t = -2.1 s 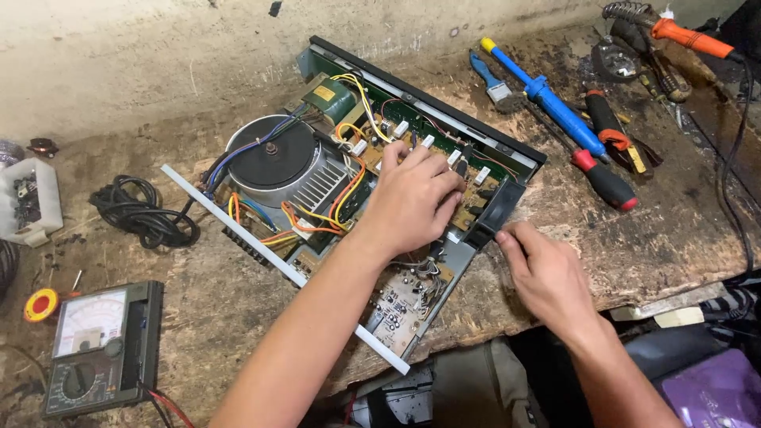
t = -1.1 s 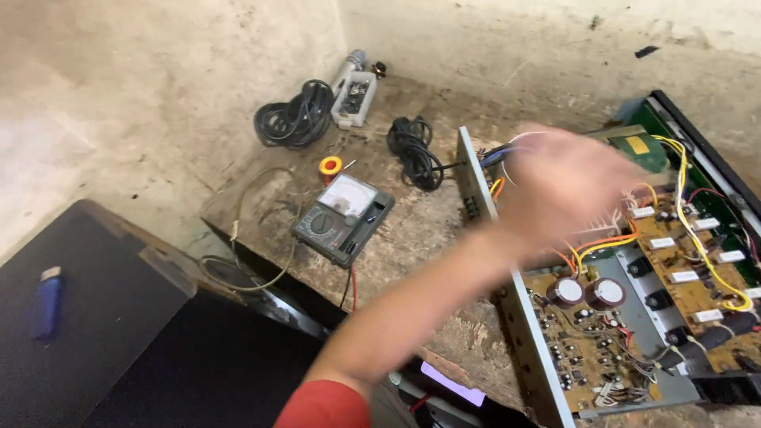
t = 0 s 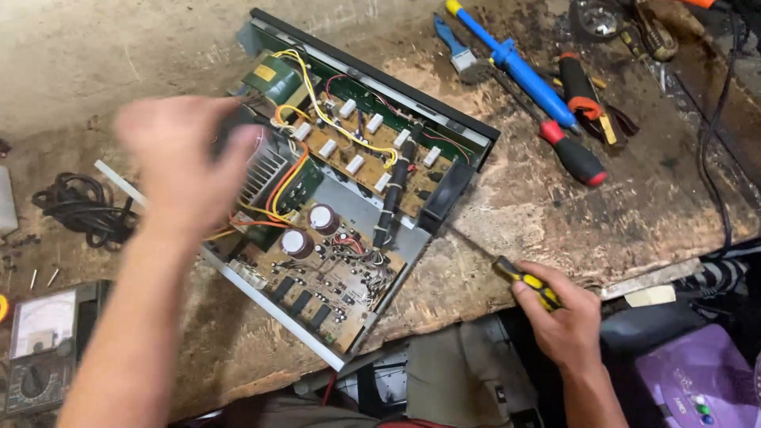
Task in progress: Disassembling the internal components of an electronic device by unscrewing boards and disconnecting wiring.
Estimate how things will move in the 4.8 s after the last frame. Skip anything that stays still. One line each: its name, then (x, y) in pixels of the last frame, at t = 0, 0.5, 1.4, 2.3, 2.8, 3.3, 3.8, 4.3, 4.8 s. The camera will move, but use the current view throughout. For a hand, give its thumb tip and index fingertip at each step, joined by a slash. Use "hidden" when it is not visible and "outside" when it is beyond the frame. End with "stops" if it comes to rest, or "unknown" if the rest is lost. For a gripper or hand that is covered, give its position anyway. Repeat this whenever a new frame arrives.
yellow and black screwdriver: (514, 272) (500, 272) (490, 272) (474, 257) (488, 258) (512, 282) (492, 279) (495, 270) (492, 269)
left hand: (259, 127)/(241, 101) (403, 142)/(395, 95) (375, 134)/(367, 100) (352, 122)/(352, 100) (380, 138)/(376, 121) (415, 203)/(396, 107) (384, 199)/(385, 100) (374, 194)/(364, 93) (328, 112)/(312, 54)
right hand: (519, 284)/(520, 267) (511, 286)/(512, 269) (487, 286)/(503, 273) (473, 271)/(479, 251) (487, 269)/(485, 251) (517, 305)/(528, 280) (509, 298)/(505, 282) (524, 273)/(506, 278) (497, 285)/(505, 265)

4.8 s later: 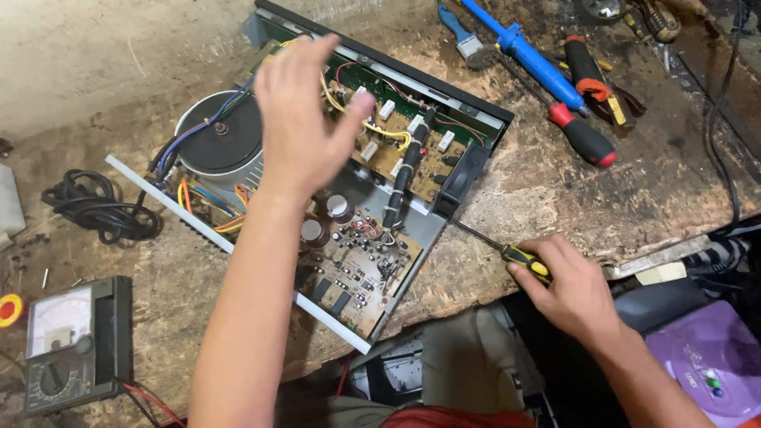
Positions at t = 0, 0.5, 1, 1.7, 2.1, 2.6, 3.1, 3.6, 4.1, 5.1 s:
left hand: (365, 96)/(339, 41) (382, 137)/(401, 129) (420, 202)/(424, 182) (401, 129)/(403, 116) (397, 124)/(394, 114) (381, 117)/(379, 112) (383, 117)/(378, 111) (356, 101)/(358, 99) (350, 100)/(351, 95) (348, 103)/(350, 101)
right hand: (514, 268)/(521, 248) (511, 261)/(513, 251) (522, 274)/(508, 249) (541, 253)/(514, 253) (505, 269)/(514, 254) (505, 265)/(512, 248) (519, 269)/(507, 286) (540, 270)/(543, 300) (517, 272)/(517, 267) (500, 264)/(500, 256)

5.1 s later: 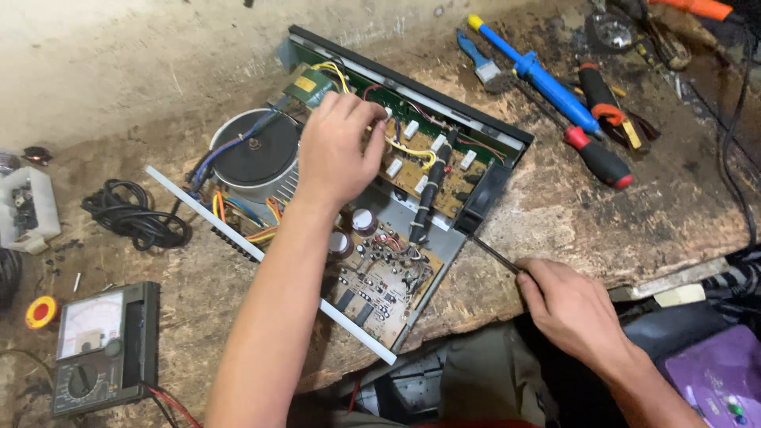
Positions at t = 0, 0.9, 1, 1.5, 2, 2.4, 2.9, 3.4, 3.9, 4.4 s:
open amplifier chassis: (340, 190) (340, 190) (340, 190) (347, 195) (333, 198) (300, 167) stops
yellow and black screwdriver: (516, 269) (542, 277) (546, 275) (531, 276) (531, 249) (497, 154) (498, 150) (491, 148) stops
left hand: (381, 122)/(382, 121) (510, 261)/(512, 261) (506, 255)/(507, 254) (323, 312)/(299, 235) (322, 305)/(268, 278) (343, 266)/(283, 259) (331, 206)/(306, 182) (470, 155)/(469, 155) (474, 143)/(474, 144) (469, 145)/(466, 148)
right hand: (520, 279)/(519, 271) (536, 283)/(546, 269) (576, 287)/(572, 290) (535, 293)/(546, 292) (533, 261)/(551, 260) (497, 158)/(510, 157) (491, 146)/(508, 160) (488, 161)/(491, 143) (491, 161)/(508, 149) (487, 161)/(495, 144)

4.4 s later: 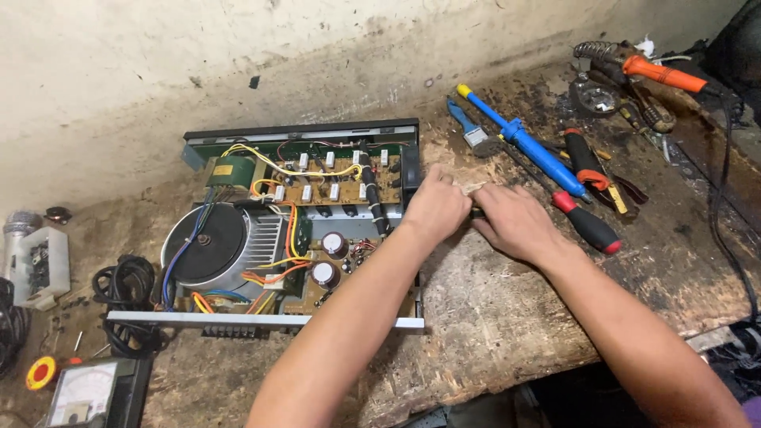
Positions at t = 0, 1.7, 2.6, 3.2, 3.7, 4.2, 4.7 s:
yellow and black screwdriver: (474, 207) hidden hidden (482, 179) (464, 183) (464, 186) (469, 174)
left hand: (455, 207)/(454, 210) (476, 197)/(471, 207) (94, 335)/(95, 331) (32, 317)/(41, 327) (417, 136)/(389, 109) (413, 141)/(386, 117) (415, 147)/(389, 121)
right hand: (474, 223)/(480, 206) (504, 172)/(504, 169) unknown

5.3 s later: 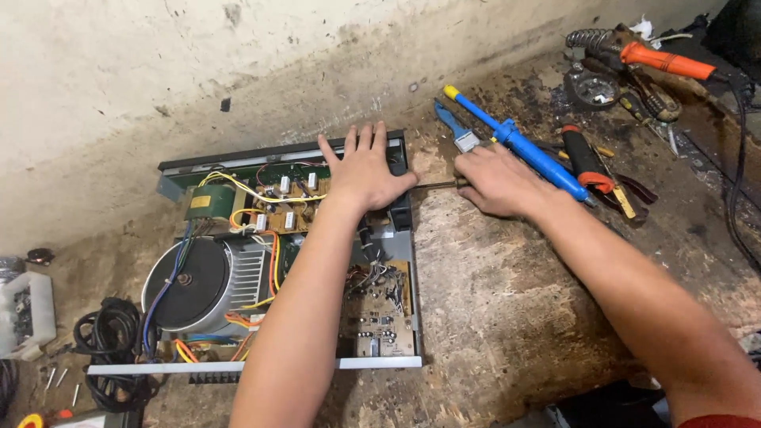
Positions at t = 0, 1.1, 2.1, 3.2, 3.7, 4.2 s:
yellow and black screwdriver: (461, 182) (493, 172) (520, 194) stops
black cooling fan: (401, 207) (401, 207) (401, 207) (406, 196) (413, 183) (345, 104)
long silver screw: hidden hidden hidden (434, 173) (454, 133) (455, 133)
left hand: (419, 173)/(381, 125) (420, 172)/(382, 125) (418, 175)/(381, 125) (433, 233)/(410, 159) (423, 217)/(404, 158) (318, 82)/(304, 98)
right hand: (461, 192)/(463, 176) (435, 188)/(434, 181) (426, 195)/(429, 193) (441, 180)/(446, 172) (458, 143)/(460, 138) (458, 143)/(464, 141)

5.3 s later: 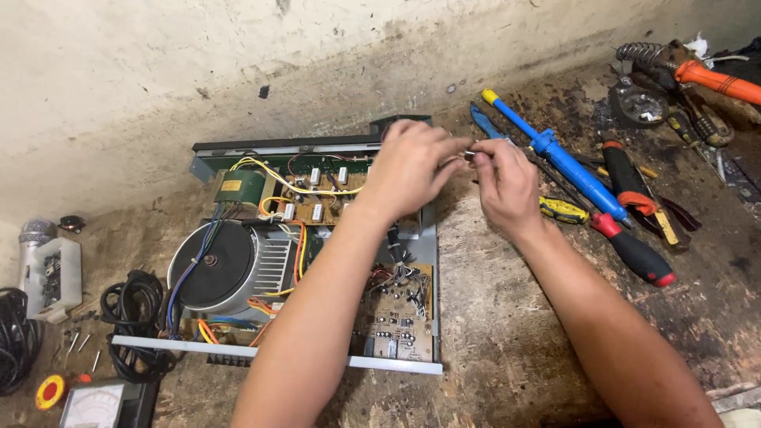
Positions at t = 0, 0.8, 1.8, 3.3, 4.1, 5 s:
long silver screw: (468, 152) hidden hidden (39, 348) (39, 348) hidden
left hand: (462, 163)/(469, 140) outside (34, 371)/(45, 366) (284, 174)/(280, 188) (303, 155)/(293, 137) (302, 166)/(303, 163)
right hand: (480, 156)/(471, 154) (468, 185)/(486, 180) unknown

